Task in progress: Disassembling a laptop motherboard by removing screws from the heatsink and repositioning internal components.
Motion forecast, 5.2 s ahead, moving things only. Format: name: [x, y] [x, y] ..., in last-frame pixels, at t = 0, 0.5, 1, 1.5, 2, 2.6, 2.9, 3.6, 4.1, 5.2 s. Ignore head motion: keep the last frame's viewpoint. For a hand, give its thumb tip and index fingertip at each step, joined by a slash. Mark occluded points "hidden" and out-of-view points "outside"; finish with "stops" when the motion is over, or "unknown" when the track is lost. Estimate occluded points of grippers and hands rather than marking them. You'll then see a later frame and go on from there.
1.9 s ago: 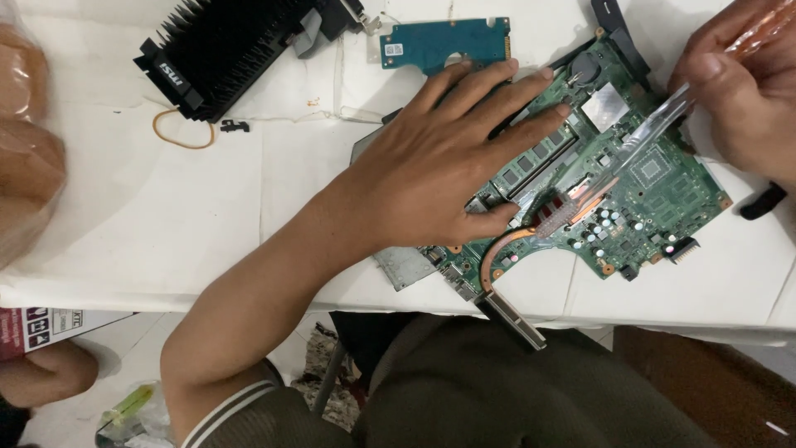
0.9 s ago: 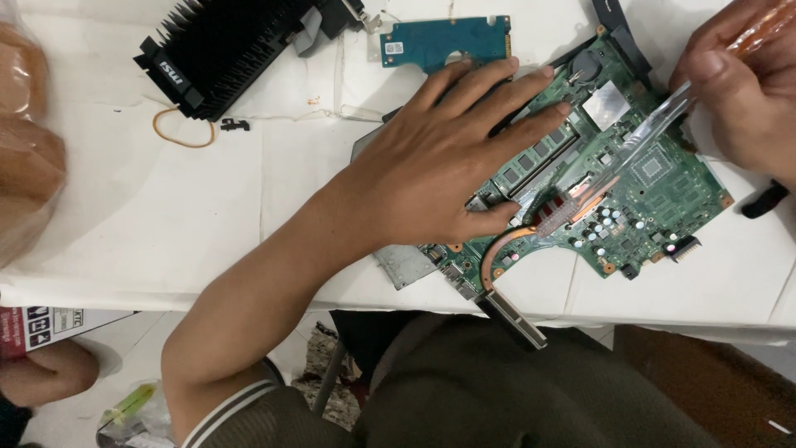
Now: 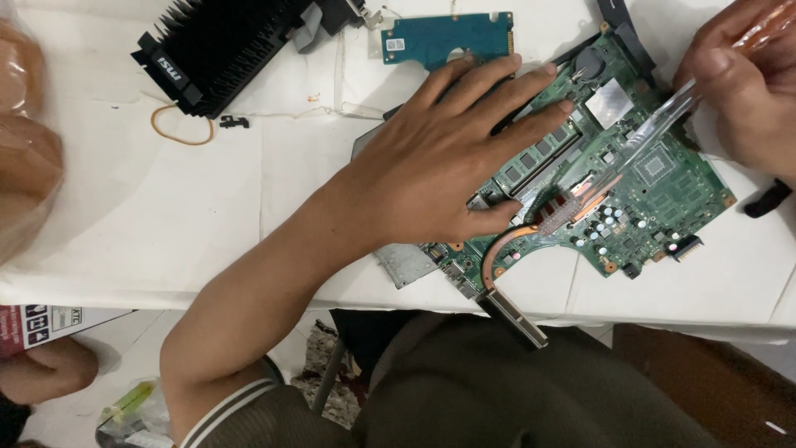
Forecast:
right hand: [706, 47]/[692, 61] [707, 47]/[684, 75] [706, 48]/[684, 84] [718, 44]/[704, 59] [711, 47]/[706, 54] [719, 43]/[704, 51] [711, 52]/[703, 52] [704, 48]/[682, 80] [704, 47]/[685, 78] [738, 28]/[715, 70]

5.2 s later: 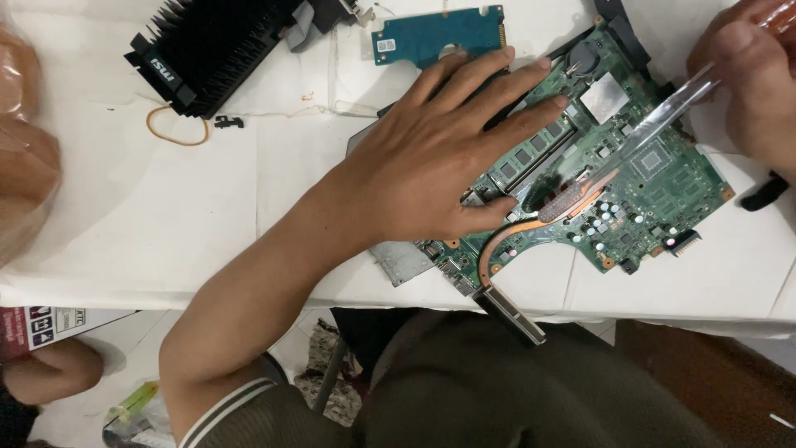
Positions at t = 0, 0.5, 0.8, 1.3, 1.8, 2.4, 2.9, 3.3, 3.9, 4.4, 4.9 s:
clear plastic toothbrush: [665, 113] [664, 113] [666, 113] [663, 116] [659, 120] [659, 119] [657, 111] [661, 116] [668, 94] [672, 110] [651, 119]
right hand: [733, 19]/[711, 62] [727, 32]/[706, 66] [726, 32]/[693, 77] [725, 31]/[707, 59] [710, 40]/[693, 68] [718, 44]/[694, 61] [723, 27]/[696, 66] [719, 31]/[699, 72] outside/[724, 46] [753, 26]/[730, 54] [695, 45]/[685, 90]

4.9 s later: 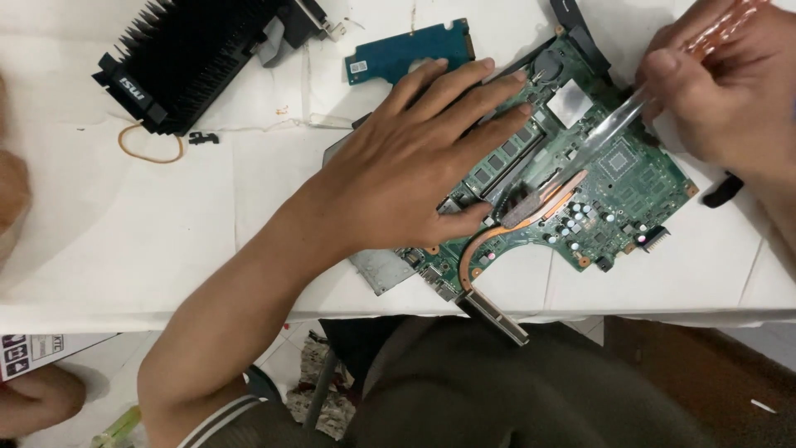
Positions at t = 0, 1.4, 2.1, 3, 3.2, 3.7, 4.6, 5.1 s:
clear plastic toothbrush: [616, 122] [671, 39] [667, 49] [657, 31] [656, 29] [653, 25] stops
right hand: [649, 51]/[645, 93] [755, 6]/[736, 30] [748, 28]/[723, 2] unknown

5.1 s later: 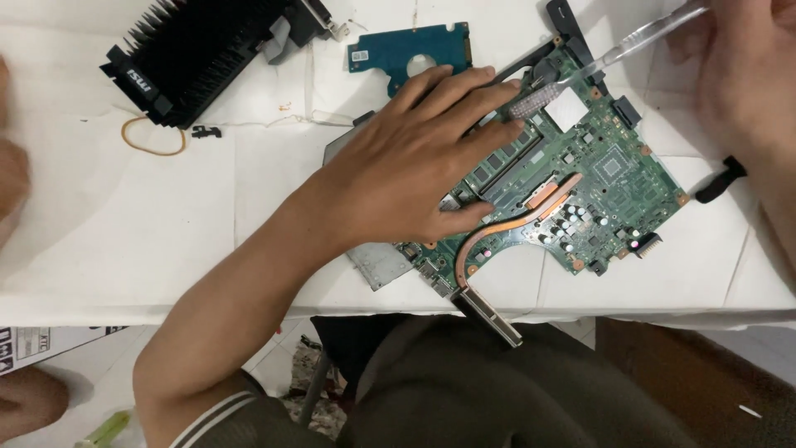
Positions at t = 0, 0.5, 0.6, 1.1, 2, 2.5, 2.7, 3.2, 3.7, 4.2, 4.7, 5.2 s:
clear plastic toothbrush: [644, 36] [659, 24] [652, 34] [643, 39] [657, 30] [635, 40] [651, 30] [660, 12] [651, 20] [634, 44] [643, 33] [657, 24]
right hand: [743, 4]/[698, 43] outside/[710, 26] outside/[714, 29] outside/[704, 40] outside/[709, 36] outside/[688, 53] outside/[690, 50] outside/[712, 31] outside/[717, 25] outside/[677, 46] outside/[698, 29] outside/[701, 37]

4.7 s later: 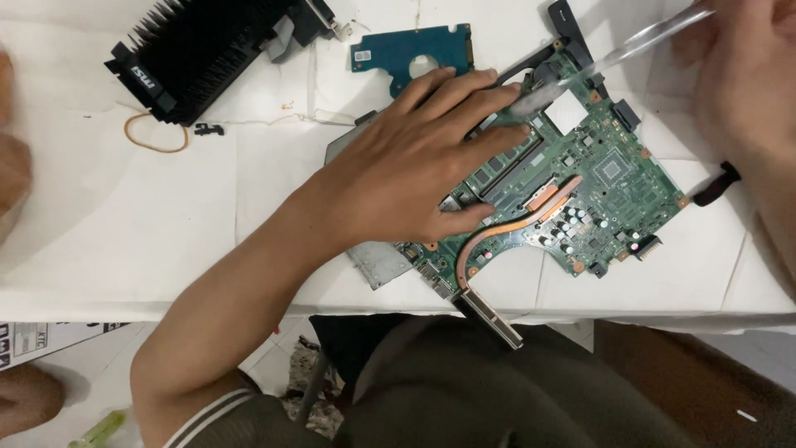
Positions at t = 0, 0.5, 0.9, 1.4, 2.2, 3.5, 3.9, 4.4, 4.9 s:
right hand: outside/[698, 38] outside/[702, 45] outside/[699, 38] [749, 1]/[695, 40] [750, 6]/[694, 36] [757, 0]/[696, 47] [748, 3]/[697, 49] outside/[692, 48] outside/[691, 37]

